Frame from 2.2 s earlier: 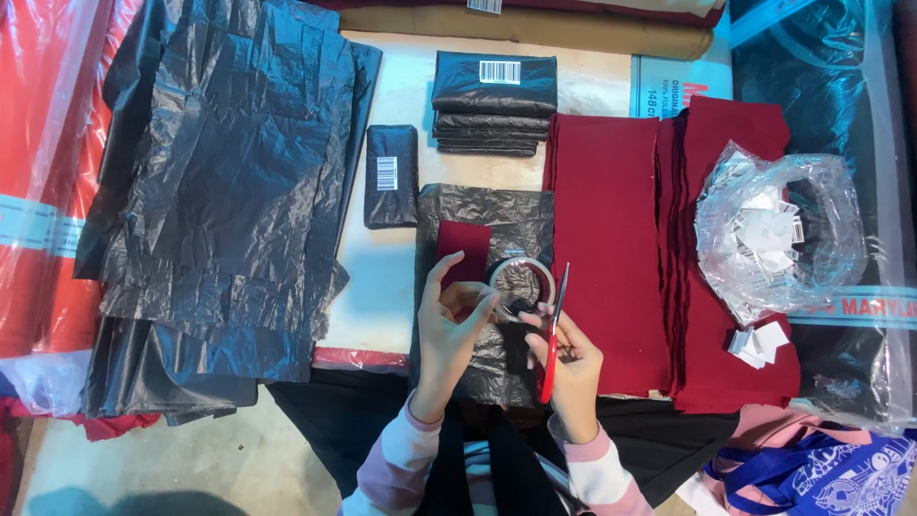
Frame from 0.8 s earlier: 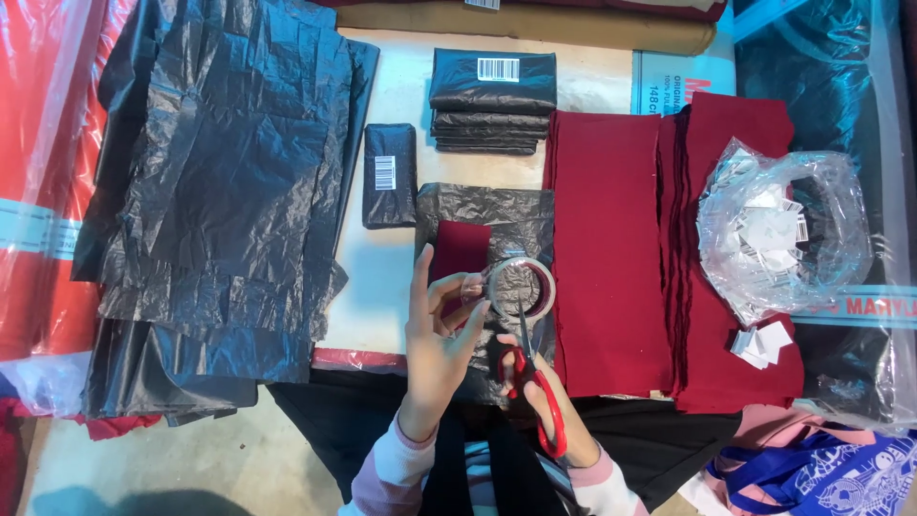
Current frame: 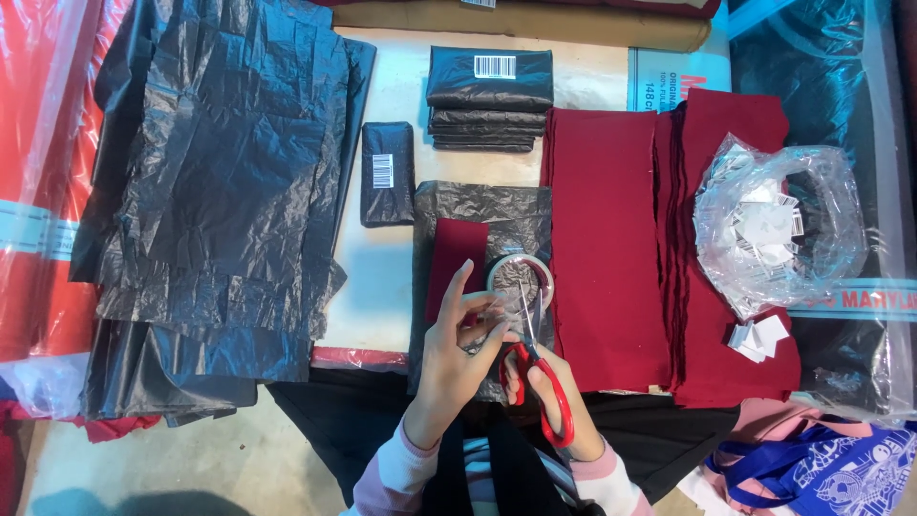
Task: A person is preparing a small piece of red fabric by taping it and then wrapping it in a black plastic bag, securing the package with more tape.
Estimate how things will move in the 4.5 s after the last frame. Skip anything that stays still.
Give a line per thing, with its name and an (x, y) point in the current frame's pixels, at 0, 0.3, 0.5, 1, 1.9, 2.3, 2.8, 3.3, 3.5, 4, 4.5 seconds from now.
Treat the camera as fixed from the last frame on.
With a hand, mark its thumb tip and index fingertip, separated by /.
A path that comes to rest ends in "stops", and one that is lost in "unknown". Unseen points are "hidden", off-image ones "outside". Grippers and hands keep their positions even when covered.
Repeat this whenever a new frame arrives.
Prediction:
red-handled scissors: (534, 364) (531, 365) (527, 366) (534, 363) (532, 363) (537, 354) (525, 359) (509, 370) stops
strip of clear tape: (504, 304) (503, 304) (503, 299) (507, 304) (505, 304) (481, 272) (495, 267) (481, 226) stops
left hand: (507, 330)/(469, 263) (504, 327)/(463, 264) (499, 322)/(454, 261) (508, 328)/(467, 264) (509, 330)/(473, 269) (500, 309)/(496, 282) (514, 290)/(511, 292) (497, 253)/(494, 250) (503, 261)/(493, 257) (500, 262)/(488, 254) (500, 264)/(485, 252)
right hand: (526, 364)/(497, 341) (523, 371)/(492, 341) (521, 371)/(489, 341) (524, 364)/(508, 380) (518, 352)/(518, 396) (512, 354)/(534, 330) (500, 363)/(524, 335) (489, 377)/(510, 354) stops

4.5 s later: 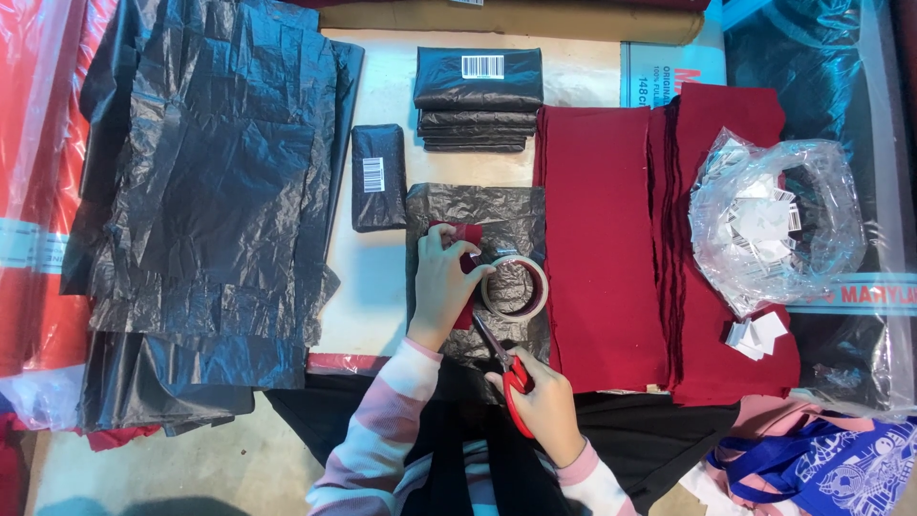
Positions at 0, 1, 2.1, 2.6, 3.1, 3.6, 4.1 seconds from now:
red-handled scissors: (507, 368) (507, 371) (510, 368) (518, 367) (588, 299) (582, 289) (602, 288)
strip of clear tape: (473, 226) (469, 226) (477, 228) (479, 229) (418, 241) (465, 286) (476, 294)
left hand: (493, 266)/(477, 255) (493, 265)/(467, 248) (479, 264)/(486, 267) (477, 261)/(491, 258) (406, 267)/(421, 231) (462, 307)/(448, 264) (467, 314)/(450, 268)
right hand: (488, 380)/(509, 355) (487, 384)/(509, 355) (493, 379)/(512, 356) (499, 376)/(517, 352) (579, 316)/(605, 292) (558, 312)/(573, 291) (594, 313)/(615, 279)

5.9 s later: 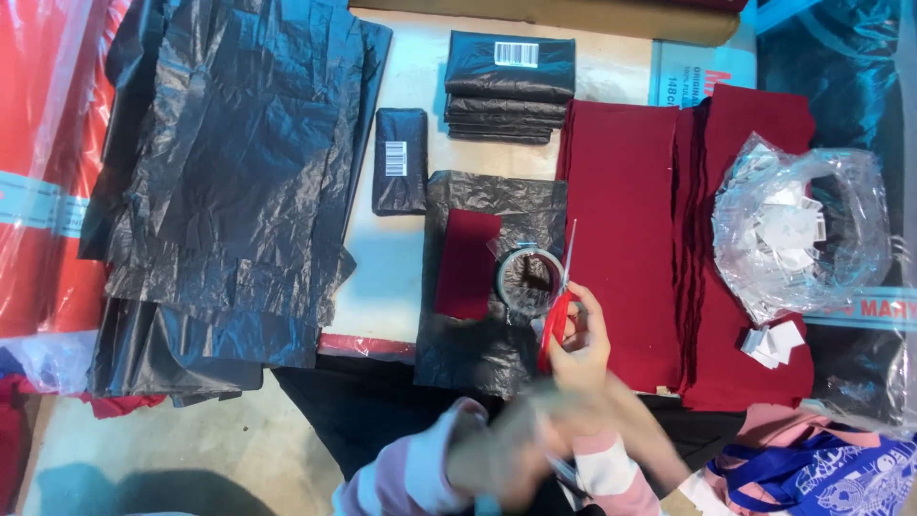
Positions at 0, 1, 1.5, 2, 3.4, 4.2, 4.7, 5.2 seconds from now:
red-handled scissors: (560, 301) (551, 308) (550, 309) (570, 308) (563, 314) (527, 365) (524, 365) (526, 358)
strip of clear tape: (537, 324) (533, 329) (532, 328) (535, 306) (526, 303) (484, 268) (502, 281) (511, 287)
left hand: (464, 402)/(496, 393) (431, 460)/(465, 451) unknown
right hand: (558, 317)/(573, 286) (531, 331)/(564, 288) (530, 334)/(564, 290) (545, 333)/(581, 295) (549, 325)/(572, 292) (522, 351)/(513, 322) (521, 390)/(490, 343) (523, 372)/(491, 336)

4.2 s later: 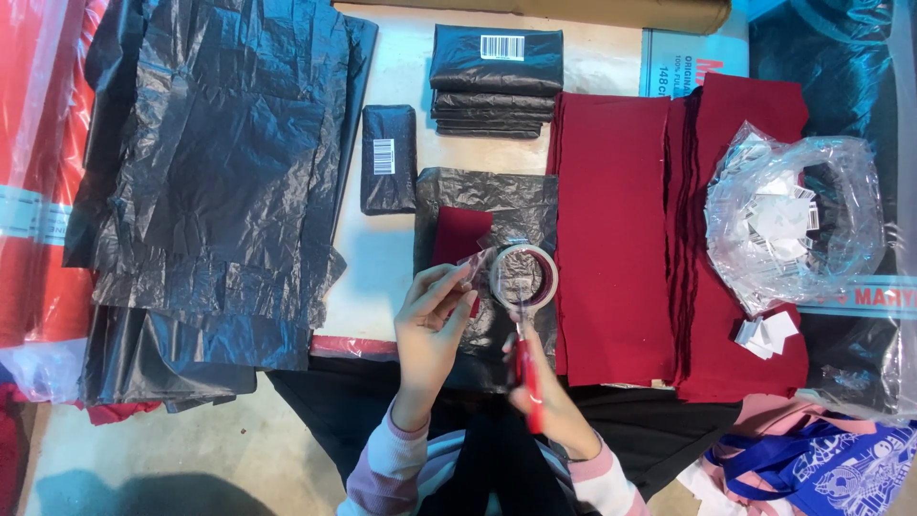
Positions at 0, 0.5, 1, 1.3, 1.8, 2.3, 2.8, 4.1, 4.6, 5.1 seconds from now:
red-handled scissors: (524, 361) (524, 365) (524, 363) (522, 357) (521, 353) (511, 360) (528, 360) (628, 281) stops
strip of clear tape: (479, 264) (497, 277) (506, 283) (505, 281) (477, 279) (477, 249) (470, 264) (469, 261) (432, 254) (431, 252)
left hand: (472, 297)/(467, 268) (487, 307)/(486, 277) (498, 313)/(498, 283) (496, 312)/(496, 281) (478, 301)/(480, 276) (497, 283)/(493, 284) (494, 285)/(491, 284) (482, 293)/(492, 286) (448, 286)/(458, 273) (445, 287)/(456, 274)
right hand: (519, 346)/(510, 317) (517, 388)/(487, 339) (519, 369)/(487, 333) (511, 358)/(488, 337) (505, 351)/(511, 324) (491, 366)/(512, 330) (499, 370)/(512, 342) (528, 299)/(527, 296) (556, 246)/(544, 229) (546, 249)/(535, 227)

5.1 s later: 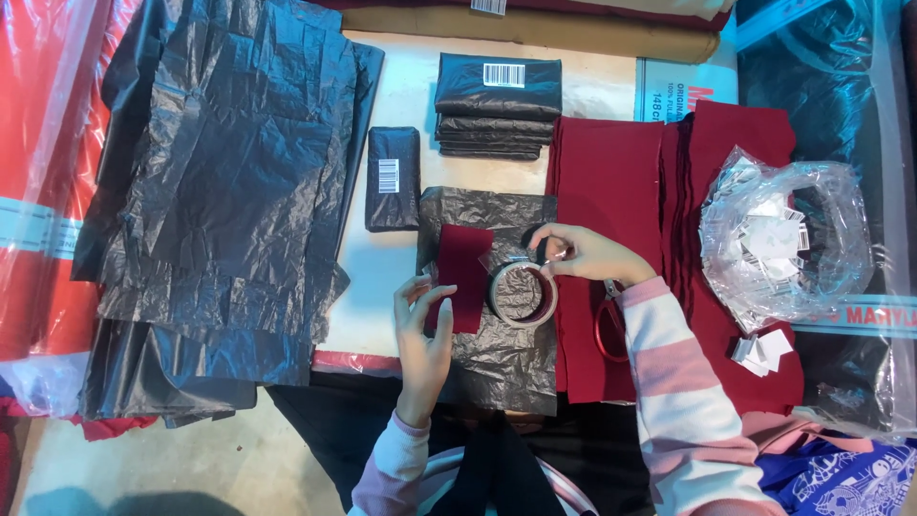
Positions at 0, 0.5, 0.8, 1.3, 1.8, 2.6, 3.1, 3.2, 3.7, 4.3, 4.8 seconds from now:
strip of clear tape: (431, 271) (429, 273) (438, 274) (498, 305) (580, 287) (545, 316) (544, 312) (544, 311) stops
left hand: (444, 305)/(455, 292) (444, 308)/(454, 294) (447, 308)/(457, 288) (483, 320)/(484, 288) (493, 322)/(490, 290) (492, 276)/(496, 256) (511, 307)/(537, 293) (511, 307)/(537, 294) (519, 311)/(543, 305) stops
right hand: (543, 268)/(532, 246) (540, 275)/(531, 242) (543, 272)/(536, 243) (517, 295)/(512, 287) (573, 287)/(570, 288) (551, 319)/(545, 317) (549, 314)/(542, 313) (549, 313)/(541, 312) (547, 304)/(544, 313) stops

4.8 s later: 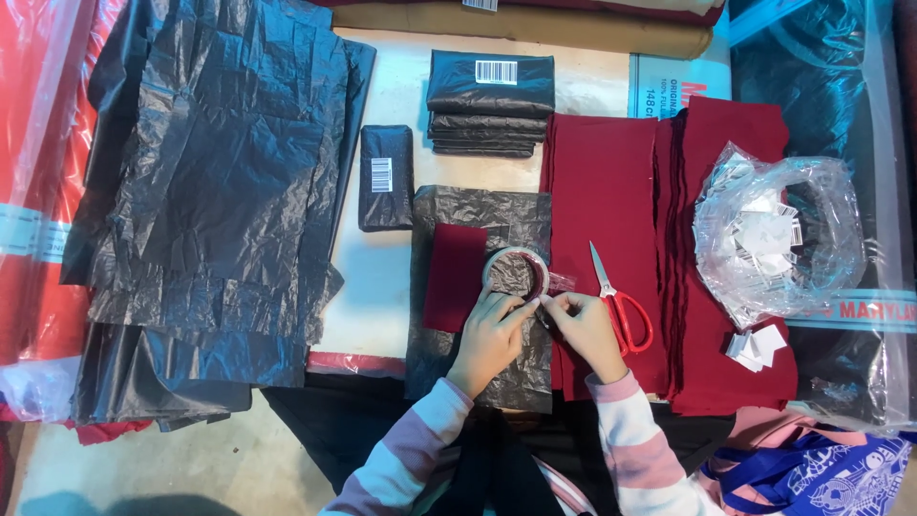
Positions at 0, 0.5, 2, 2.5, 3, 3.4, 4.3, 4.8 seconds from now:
roll of clear tape: (514, 278) (515, 278) (298, 253) stops
small folded red fabric: (456, 277) (456, 277) (456, 277) (462, 280) (485, 293) (484, 295) (486, 295) (484, 282)
left hand: (517, 309)/(535, 306) (515, 308)/(536, 303) (294, 272)/(260, 269) (454, 278)/(437, 266) (474, 288)/(459, 275) (471, 291)/(457, 274) (501, 294)/(509, 279) (520, 276)/(507, 276)
right hand: (545, 300)/(548, 315) (552, 303)/(559, 326) (485, 308)/(488, 299) (492, 296)/(491, 299) (511, 306)/(511, 312) (506, 309)/(508, 317) (540, 354)/(553, 346) (494, 340)/(501, 345)

